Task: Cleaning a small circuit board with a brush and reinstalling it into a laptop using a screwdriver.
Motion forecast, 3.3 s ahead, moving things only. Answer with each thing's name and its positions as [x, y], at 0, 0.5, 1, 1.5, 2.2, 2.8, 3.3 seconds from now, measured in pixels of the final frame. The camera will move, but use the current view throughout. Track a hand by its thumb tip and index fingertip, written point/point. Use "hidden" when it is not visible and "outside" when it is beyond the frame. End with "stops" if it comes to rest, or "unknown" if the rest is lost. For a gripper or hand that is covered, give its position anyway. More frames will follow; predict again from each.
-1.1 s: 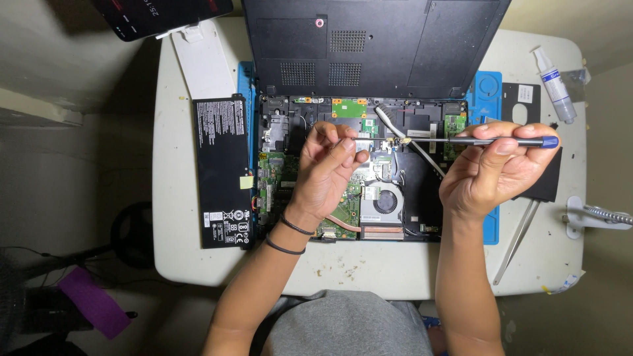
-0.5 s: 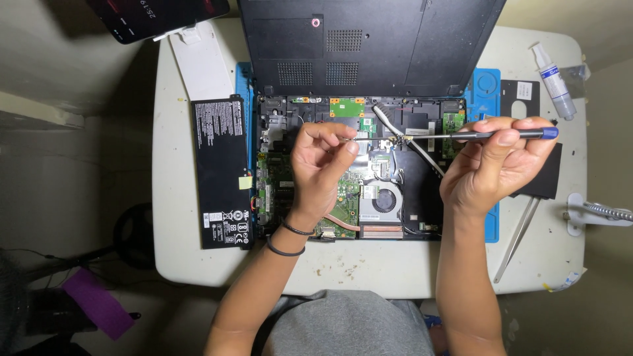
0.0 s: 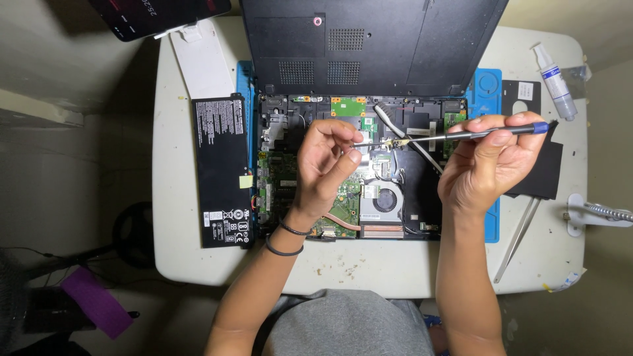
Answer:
black precision screwdriver with blue cap: [459, 134] [454, 135] [434, 130] [430, 129] [437, 131] [455, 130] [432, 121]
left hand: [356, 156]/[350, 138] [365, 161]/[357, 145] [378, 164]/[367, 156] [374, 158]/[366, 152] [366, 148]/[357, 143] [357, 145]/[353, 121] [354, 148]/[346, 125]
right hand: [504, 128]/[511, 124] [492, 128]/[505, 119] [460, 122]/[467, 102] [454, 122]/[459, 103] [474, 126]/[489, 106] [479, 129]/[499, 124] [447, 122]/[467, 114]

